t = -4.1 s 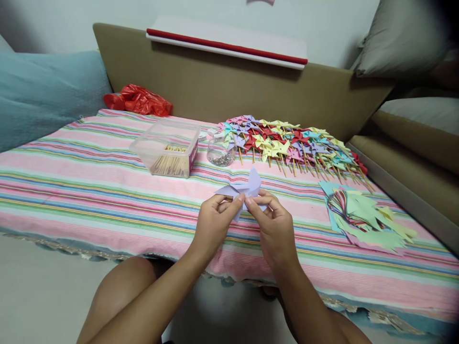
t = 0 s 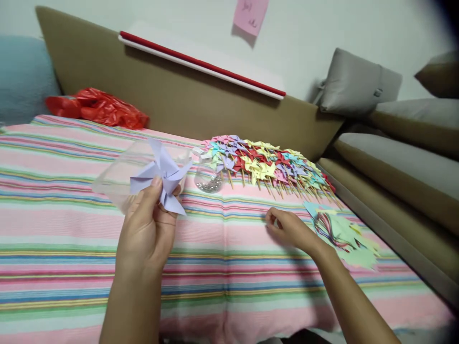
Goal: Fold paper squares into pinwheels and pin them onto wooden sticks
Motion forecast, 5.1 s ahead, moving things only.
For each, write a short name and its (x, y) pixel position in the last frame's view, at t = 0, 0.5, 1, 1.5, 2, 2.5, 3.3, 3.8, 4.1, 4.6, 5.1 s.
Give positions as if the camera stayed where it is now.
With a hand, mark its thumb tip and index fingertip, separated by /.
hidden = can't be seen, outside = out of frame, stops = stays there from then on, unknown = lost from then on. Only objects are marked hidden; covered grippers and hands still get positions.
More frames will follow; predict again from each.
lavender paper pinwheel: (164, 178) (223, 192) (243, 209) (272, 219) (276, 221) (277, 223) (280, 229) (290, 240) (288, 244) stops
left hand: (164, 176)/(161, 177) (228, 193)/(220, 195) (248, 210)/(241, 217) (272, 223)/(261, 238) (274, 227)/(271, 230) (273, 230)/(280, 225) (270, 233)/(278, 229) (267, 242)/(287, 238) (268, 245)/(288, 242) (272, 251)/(293, 244) (271, 246)/(291, 242)
right hand: (272, 226)/(271, 226) (264, 239)/(261, 223) (277, 230)/(273, 228) (283, 232)/(280, 233) (281, 231)/(279, 232) (280, 232)/(280, 231) (279, 232)/(281, 234) (287, 239)/(291, 234) (289, 242)/(293, 238) (290, 242)/(295, 241) (288, 241)/(290, 239)

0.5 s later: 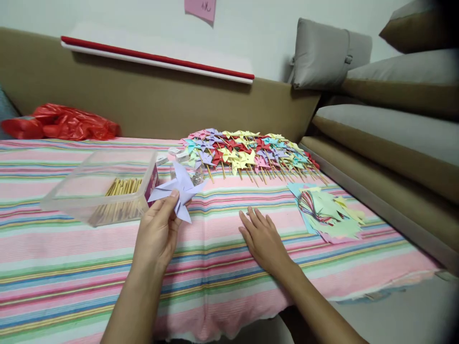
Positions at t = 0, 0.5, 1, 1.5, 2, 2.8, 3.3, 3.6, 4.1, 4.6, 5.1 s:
lavender paper pinwheel: (179, 191) (206, 204) (232, 210) (236, 211) (238, 213) (243, 218) (246, 228) (245, 232) (245, 235) (243, 235) (246, 220)
left hand: (183, 192)/(179, 194) (208, 205)/(206, 212) (233, 214)/(224, 230) (234, 217)/(234, 221) (234, 221)/(240, 215) (233, 224)/(240, 219) (225, 234)/(241, 227) (227, 236)/(242, 231) (231, 242)/(245, 232) (229, 237)/(243, 230) (236, 225)/(236, 215)
right hand: (243, 229)/(240, 213) (243, 220)/(240, 218) (243, 221)/(238, 222) (242, 221)/(239, 221) (242, 221)/(241, 220) (242, 221)/(245, 223) (246, 227)/(247, 221) (247, 230)/(248, 225) (247, 230)/(249, 228) (246, 229)/(243, 228) (249, 218)/(248, 215)

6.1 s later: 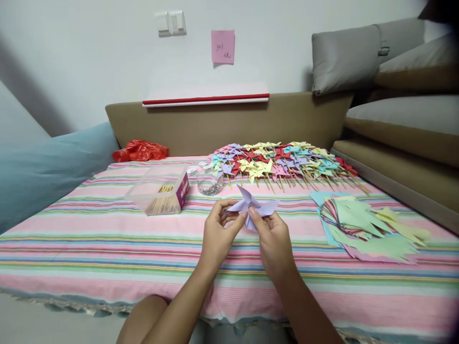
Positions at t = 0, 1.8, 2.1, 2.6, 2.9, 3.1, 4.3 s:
lavender paper pinwheel: (251, 205) (263, 204) (261, 206) (264, 228) (259, 245) (256, 249) (255, 249)
wooden stick: hidden hidden hidden (238, 223) (240, 225) (247, 229) (251, 233)
left hand: (248, 214)/(238, 205) (182, 163)/(180, 158) unknown
right hand: (251, 208)/(250, 205) (279, 204)/(278, 204) (272, 206)/(273, 207) (275, 222)/(275, 224) (263, 236)/(260, 236) (259, 239)/(255, 237) (260, 234)/(258, 236)

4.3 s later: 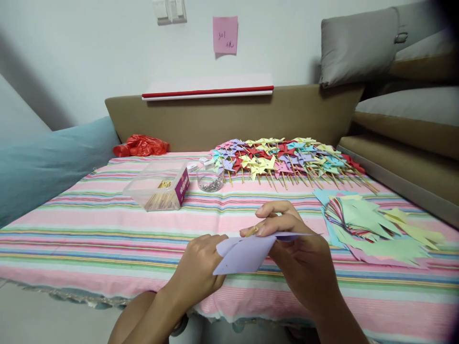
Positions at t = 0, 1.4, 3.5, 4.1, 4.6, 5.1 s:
lavender paper pinwheel: (255, 247) (244, 206) (285, 160) stops
wooden stick: (251, 232) (239, 242) hidden hidden hidden hidden
left hand: (230, 252)/(235, 254) (245, 252)/(246, 283) unknown
right hand: (260, 236)/(258, 238) (282, 197)/(263, 200) (252, 157)/(256, 156) (259, 163)/(264, 161) (350, 218)/(355, 207) (346, 220)/(352, 209)

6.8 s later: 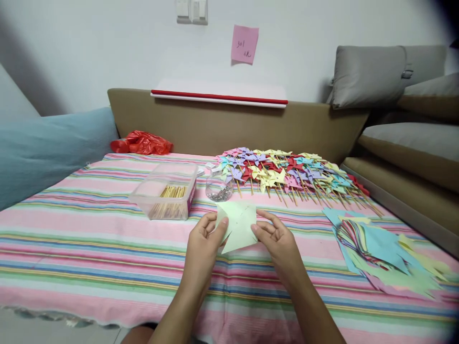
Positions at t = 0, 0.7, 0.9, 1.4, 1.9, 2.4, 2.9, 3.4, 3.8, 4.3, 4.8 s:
pale green paper square: (237, 226) (238, 222) (234, 217) (244, 215) (244, 216) (252, 226) (253, 237) (261, 217) (254, 221) (231, 213) (238, 215)
left hand: (231, 217)/(226, 216) (240, 220)/(238, 215) (235, 217)/(232, 209) (248, 225)/(246, 218) (249, 225)/(247, 218) (256, 234)/(251, 222) (255, 239)/(253, 225) (260, 229)/(257, 225) (256, 224)/(252, 229) (233, 212)/(230, 218) (241, 218)/(238, 227)
right hand: (253, 225)/(255, 212) (266, 228)/(260, 212) (250, 239)/(243, 231) (252, 226)/(251, 227) (251, 227)/(251, 229) (255, 229)/(251, 218) (253, 235)/(249, 232) (263, 219)/(256, 213) (257, 222)/(251, 212) (250, 235)/(254, 213) (251, 230)/(248, 230)

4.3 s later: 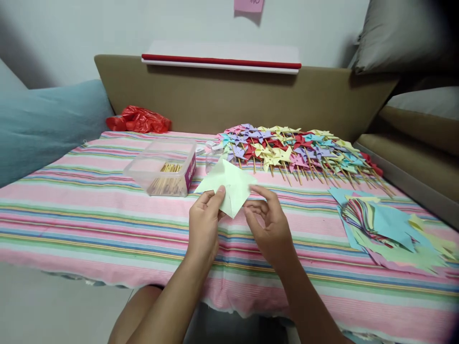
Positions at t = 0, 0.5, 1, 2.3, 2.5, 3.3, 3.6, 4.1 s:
pale green paper square: (227, 186) (234, 188) (244, 192) (252, 204) (251, 207) (258, 193) (249, 195) (232, 190)
left hand: (228, 186)/(226, 192) (237, 191)/(235, 201) (247, 196)/(242, 208) (250, 206)/(239, 208) (248, 208)/(235, 208) (259, 200)/(256, 199) (249, 196)/(246, 204) (231, 186)/(230, 193)
right hand: (247, 209)/(252, 187) (248, 204)/(245, 205) (249, 199)/(251, 204) (252, 205)/(248, 196) (250, 207)/(246, 200) (258, 196)/(254, 190) (253, 196)/(249, 190) (244, 214)/(249, 192)

